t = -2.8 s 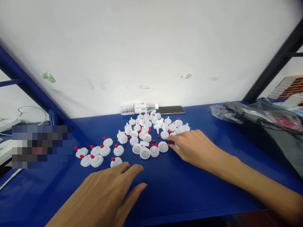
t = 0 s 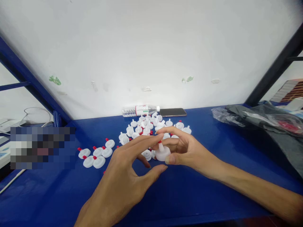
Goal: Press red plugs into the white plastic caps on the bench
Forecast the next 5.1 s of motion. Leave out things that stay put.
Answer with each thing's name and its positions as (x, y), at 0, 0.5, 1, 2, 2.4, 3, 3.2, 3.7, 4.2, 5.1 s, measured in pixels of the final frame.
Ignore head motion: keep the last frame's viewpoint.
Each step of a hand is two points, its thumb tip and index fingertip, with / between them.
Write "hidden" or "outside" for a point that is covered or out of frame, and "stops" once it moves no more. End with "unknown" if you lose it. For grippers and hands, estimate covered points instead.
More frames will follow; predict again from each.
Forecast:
white plastic cap: (163, 153) (111, 127) (72, 134) (82, 145) (80, 146) (85, 148) (85, 148) (82, 148) stops
white plastic cap: hidden hidden hidden hidden hidden hidden hidden (190, 151) (190, 150) (188, 178)
small red plug: (160, 143) (105, 120) (67, 128) (76, 140) (76, 141) (77, 143) stops
left hand: (163, 160)/(169, 139) (112, 131)/(106, 114) (77, 132)/(71, 127) (85, 140)/(80, 140) (82, 146)/(81, 142) (85, 143)/(84, 145) (84, 144)/(86, 141) (80, 131)/(76, 127) (127, 151)/(131, 142) (185, 174)/(192, 174)
right hand: (165, 162)/(157, 135) (172, 134)/(157, 128) (169, 136)/(157, 131) (165, 147)/(164, 134) (164, 151)/(163, 133) (163, 149)/(162, 137) (165, 145)/(161, 134) (177, 127)/(180, 133) (195, 145)/(190, 142) (203, 166)/(199, 163)

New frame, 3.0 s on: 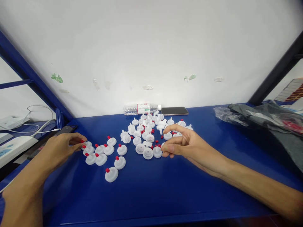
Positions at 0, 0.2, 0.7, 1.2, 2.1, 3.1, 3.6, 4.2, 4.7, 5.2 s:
white plastic cap: hidden hidden (193, 149) (192, 148) (190, 176) (178, 183) (132, 172) stops
white plastic cap: hidden hidden (184, 142) (184, 142) (184, 142) (184, 142) (186, 149) (177, 170) (172, 174) (171, 176)
small red plug: hidden hidden hidden hidden (201, 159) (151, 164) (129, 167) stops
left hand: (87, 141)/(86, 143) (86, 142)/(88, 139) (83, 129)/(78, 125) (129, 149)/(134, 140) (187, 172)/(194, 172) (168, 181)/(178, 174) (130, 169)/(127, 158) (177, 176)/(179, 164) (170, 176)/(167, 153) (168, 179)/(165, 154)
right hand: (166, 148)/(164, 135) (167, 143)/(164, 132) (179, 125)/(182, 132) (196, 143)/(191, 141) (205, 165)/(202, 162) (186, 181)/(183, 164) (187, 154)/(174, 145) (183, 177)/(177, 170) (192, 141)/(193, 141) (185, 161)/(180, 158)

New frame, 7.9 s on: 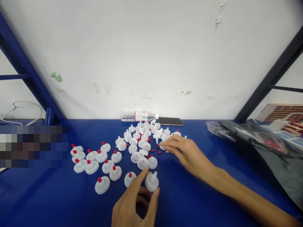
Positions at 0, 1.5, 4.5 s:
white plastic cap: hidden (150, 188) (108, 174)
white plastic cap: (152, 163) (152, 163) (150, 186)
small red plug: (158, 146) (148, 182) (106, 169)
right hand: (166, 148)/(158, 149) (149, 186)/(147, 185) (152, 185)/(150, 185)

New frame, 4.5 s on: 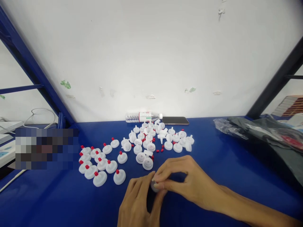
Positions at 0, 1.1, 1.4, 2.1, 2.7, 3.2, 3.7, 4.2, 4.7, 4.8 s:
white plastic cap: (155, 185) (129, 181) stops
white plastic cap: (178, 147) (170, 157) (167, 165) (158, 183) (157, 182) (155, 184) (126, 176) stops
white plastic cap: (127, 146) (127, 146) (127, 146) (127, 146) (127, 146) (127, 146) (127, 146) (127, 145) (134, 146) (146, 163)
small red plug: hidden hidden hidden hidden hidden (156, 178) (124, 171) stops
right hand: (157, 185)/(154, 185) (171, 155)/(170, 157) (161, 167)/(158, 168) (165, 158)/(164, 158) (160, 166)/(157, 164) (157, 185)/(149, 178) (162, 162)/(158, 163) (165, 159)/(161, 161) (167, 154)/(159, 150) (166, 155)/(158, 149)

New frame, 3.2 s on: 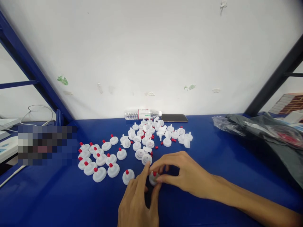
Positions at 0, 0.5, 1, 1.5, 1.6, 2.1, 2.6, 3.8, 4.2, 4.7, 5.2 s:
white plastic cap: (154, 179) (126, 171) (113, 164) stops
white plastic cap: (126, 143) (126, 143) (126, 142) (133, 143) (145, 159) (153, 178) (153, 177) (120, 166) stops
white plastic cap: hidden hidden hidden hidden hidden hidden (189, 142) hidden (185, 139) (160, 186) (148, 179)
small red plug: (155, 173) (124, 167) (109, 159) stops
small red plug: hidden hidden hidden (157, 148) (157, 148) (157, 154) (157, 165) (118, 162) stops
small red plug: hidden hidden hidden hidden hidden hidden hidden hidden hidden (164, 143) (160, 153)
left hand: (153, 181)/(147, 165) (130, 172)/(122, 160) (126, 138)/(124, 137) (131, 139)/(137, 136) (142, 153)/(149, 152) (156, 181)/(156, 178) (155, 183)/(149, 159) (120, 166)/(121, 149) (133, 172)/(137, 157) (159, 194)/(161, 174) (149, 182)/(154, 165)
right hand: (156, 181)/(148, 173) (161, 158)/(157, 160) (164, 155)/(160, 157) (166, 150)/(158, 147) (165, 151)/(157, 146) (162, 152)/(160, 155) (160, 164)/(155, 166) (178, 135)/(174, 135) (182, 141)/(183, 137) (157, 187)/(161, 171) (168, 149)/(163, 145)

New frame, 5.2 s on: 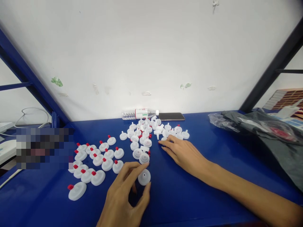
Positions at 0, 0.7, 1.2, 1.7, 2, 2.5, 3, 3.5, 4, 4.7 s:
white plastic cap: (144, 177) (146, 179) (148, 181) (124, 176) stops
white plastic cap: (144, 158) (144, 158) (144, 158) (144, 158) (145, 166) (147, 178) (153, 185) (156, 188) (156, 168) (139, 165)
small red plug: (156, 152) (151, 168) (135, 170) (122, 172) stops
small red plug: hidden hidden hidden hidden (149, 153) (149, 153) (150, 161) (151, 172) hidden hidden
left hand: (146, 181)/(151, 164) (146, 182)/(147, 160) (146, 185)/(147, 161) (126, 173)/(126, 154) (138, 181)/(135, 159) (137, 193)/(152, 180) (142, 190)/(154, 180) (145, 201)/(156, 187) (153, 195)/(156, 184) (148, 190)/(148, 171)
right hand: (165, 148)/(160, 144) (151, 166)/(151, 168) (148, 175)/(149, 175) (155, 160)/(148, 154) (155, 170)/(142, 163) (156, 162)/(147, 158) (154, 159)/(151, 161) (149, 179)/(150, 176) (153, 166)/(151, 165) (168, 138)/(161, 135)

